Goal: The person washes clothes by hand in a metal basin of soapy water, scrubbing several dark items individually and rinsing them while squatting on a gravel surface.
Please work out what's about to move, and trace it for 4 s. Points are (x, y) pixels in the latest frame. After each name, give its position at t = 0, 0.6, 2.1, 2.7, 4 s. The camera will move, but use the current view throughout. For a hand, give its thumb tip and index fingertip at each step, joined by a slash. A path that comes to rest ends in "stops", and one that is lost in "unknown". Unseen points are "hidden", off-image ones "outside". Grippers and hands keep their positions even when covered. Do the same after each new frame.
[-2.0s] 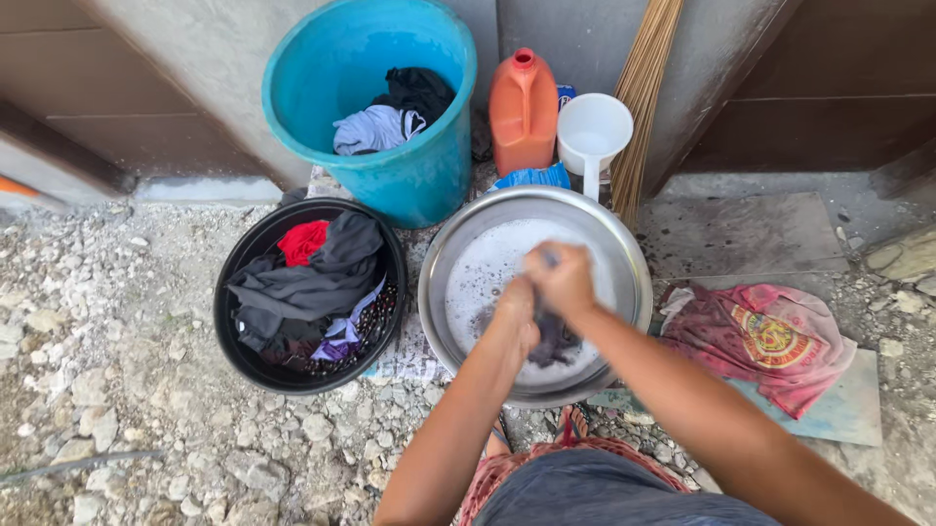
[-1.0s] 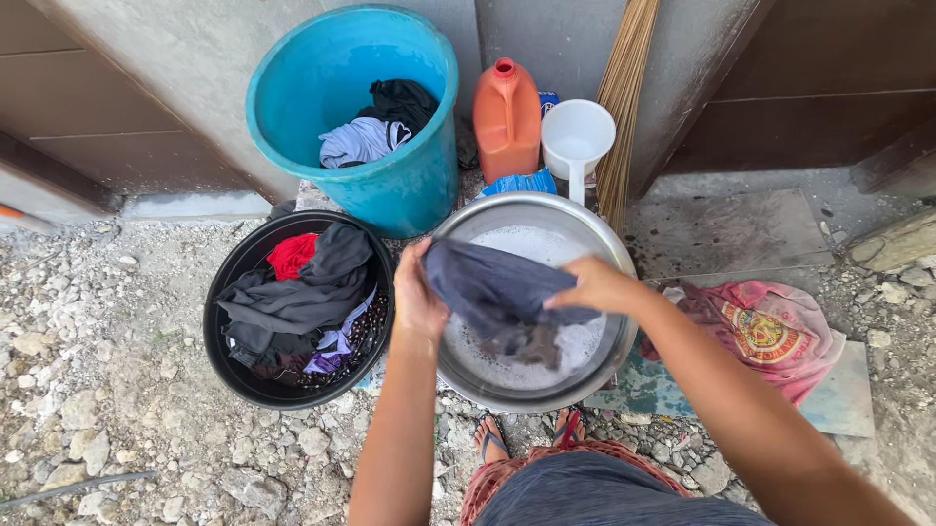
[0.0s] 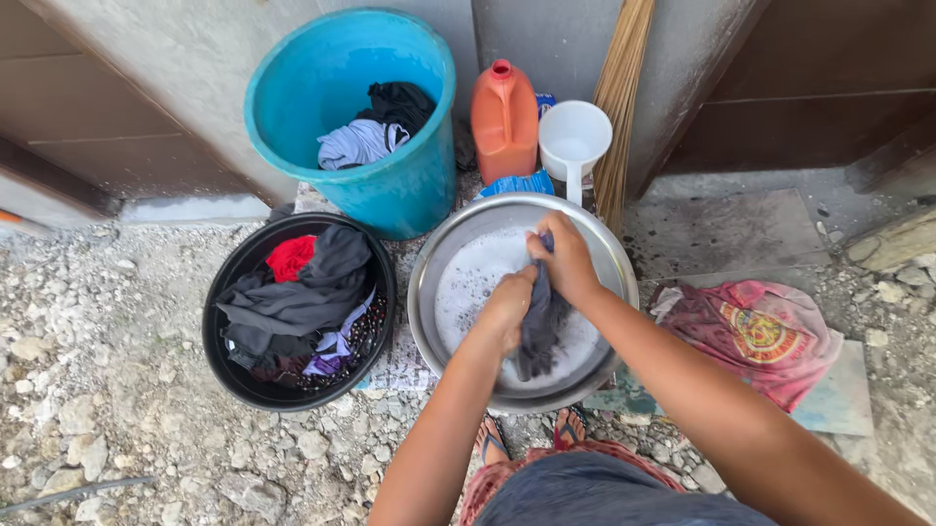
small blue-gray garment: (541, 314) (531, 255) (550, 312) (510, 298) (541, 318)
left hand: (532, 272)/(549, 282) (494, 289)/(470, 292) (527, 286)/(545, 290) (509, 354)/(493, 334) (524, 267)/(530, 280)
right hand: (526, 236)/(536, 240) (548, 218)/(552, 195) (566, 231)/(580, 247) (556, 325)/(555, 314) (533, 249)/(536, 259)

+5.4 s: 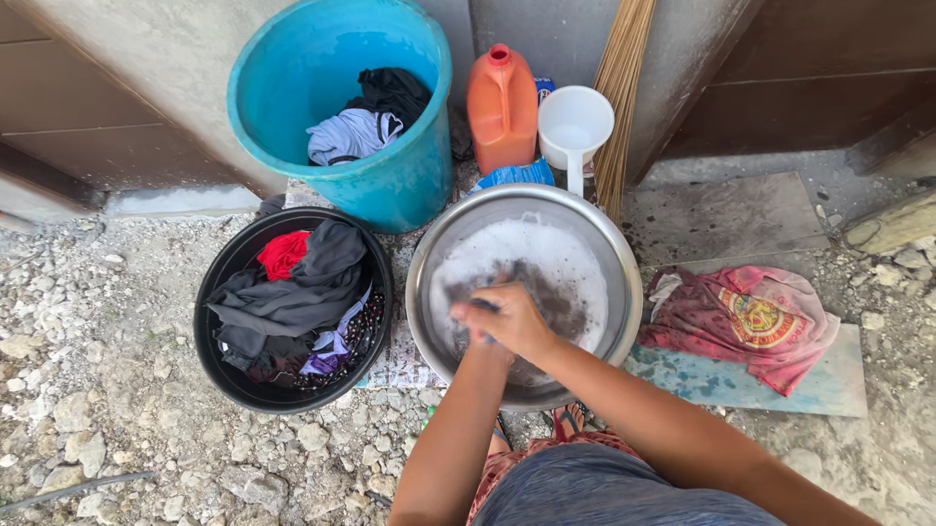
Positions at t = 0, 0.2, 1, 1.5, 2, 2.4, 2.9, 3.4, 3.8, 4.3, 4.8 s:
small blue-gray garment: (487, 316) (537, 299) (532, 304) (547, 302) (517, 292) (496, 264) (510, 271) (550, 293) (496, 290) (507, 269) (505, 249)
left hand: (486, 285)/(499, 288) (522, 279)/(533, 285) (516, 287)/(527, 300) (483, 332)/(474, 330) (460, 261)/(459, 244) (517, 282)/(469, 186) (477, 285)/(459, 235) (545, 327)/(559, 278) (454, 267)/(486, 257) (519, 253)/(509, 257) (484, 232)/(509, 220)
right hand: (471, 307)/(472, 308) (515, 249)/(515, 251) (532, 249)/(553, 271) (619, 211)/(626, 239) (549, 249)/(549, 232) (483, 226)/(478, 216) (569, 252)/(576, 253) (548, 272)/(532, 277) (509, 258)/(494, 264) (521, 236)/(494, 252) (476, 241)/(484, 240)

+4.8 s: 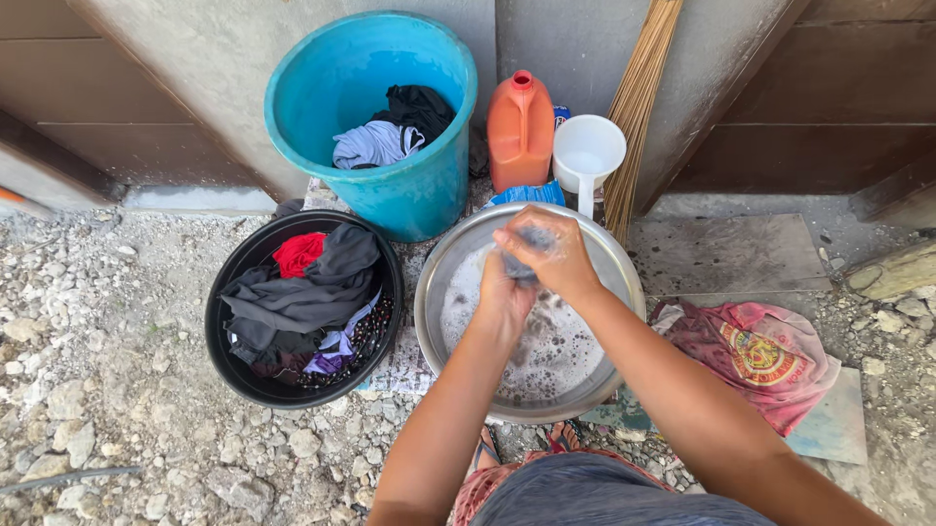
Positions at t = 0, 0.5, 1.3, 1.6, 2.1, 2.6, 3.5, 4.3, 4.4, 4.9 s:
small blue-gray garment: (522, 256) (526, 278) (435, 107) (404, 134) stops
large charcoal-gray garment: (304, 291) (304, 291) (304, 291) (304, 291) (304, 297) (513, 287) (537, 294) (526, 286) (529, 293) (514, 296)
left hand: (503, 238)/(527, 229) (515, 247)/(536, 260) (407, 299)/(420, 295) (370, 305)/(315, 280) (396, 263)/(388, 263) (501, 293)/(477, 265) (499, 369)/(496, 347) (488, 333)/(486, 324) (489, 337)/(488, 336) (475, 304)/(451, 295)
right hand: (500, 241)/(507, 241) (489, 266)/(509, 279) (483, 122)/(457, 129) (485, 232)/(472, 241) (492, 297)/(493, 279) (582, 276)/(584, 276) (571, 356)/(539, 325) (517, 338)/(517, 323) (543, 333)/(529, 326) (584, 300)/(553, 280)

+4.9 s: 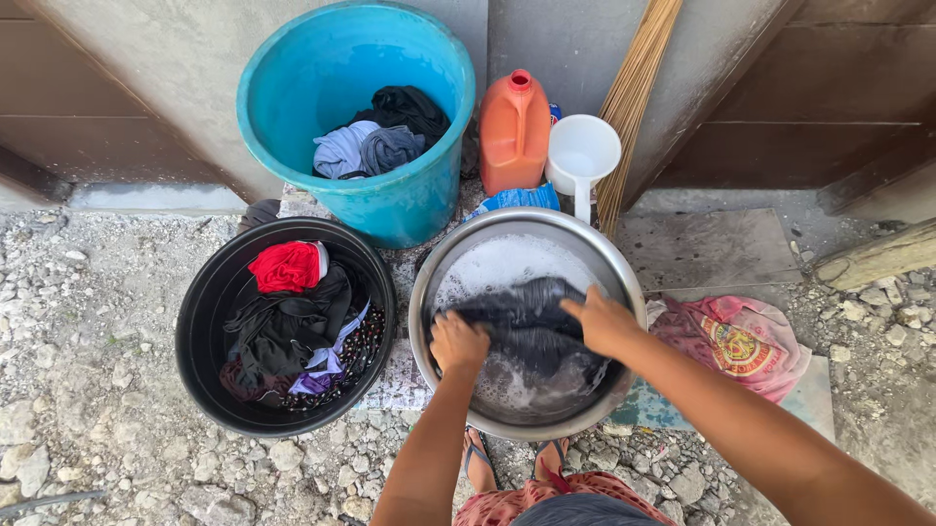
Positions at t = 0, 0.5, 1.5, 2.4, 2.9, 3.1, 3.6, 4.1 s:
large charcoal-gray garment: (524, 324) (515, 316) (545, 410) (551, 316) (532, 320) (492, 305) (559, 330) (568, 323)
left hand: (476, 328)/(450, 319) (459, 330)/(453, 294) (506, 393)/(502, 358) (530, 310)/(535, 291) (510, 277)/(518, 255) (463, 266)/(472, 237) (540, 280)/(548, 266) (534, 283)/(553, 269)
right hand: (594, 324)/(560, 302) (567, 314)/(541, 269) (559, 366)/(564, 345) (521, 369)/(480, 332) (549, 313)/(549, 278) (554, 325)/(551, 302) (531, 300)/(541, 280) (525, 335)/(514, 335)

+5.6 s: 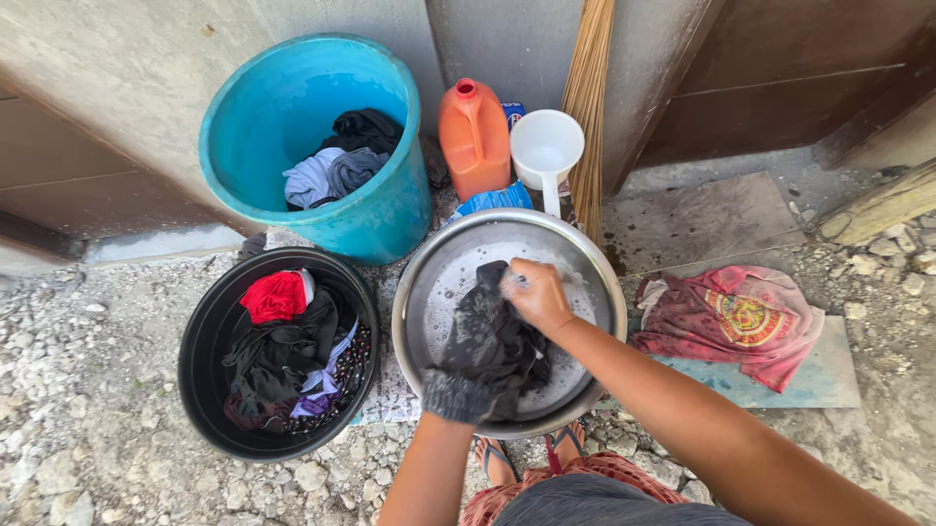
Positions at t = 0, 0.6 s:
large charcoal-gray garment: (487, 343) (431, 301)
left hand: (457, 290)/(489, 279) (357, 243)/(416, 226)
right hand: (506, 282)/(508, 283) (525, 315)/(526, 295)

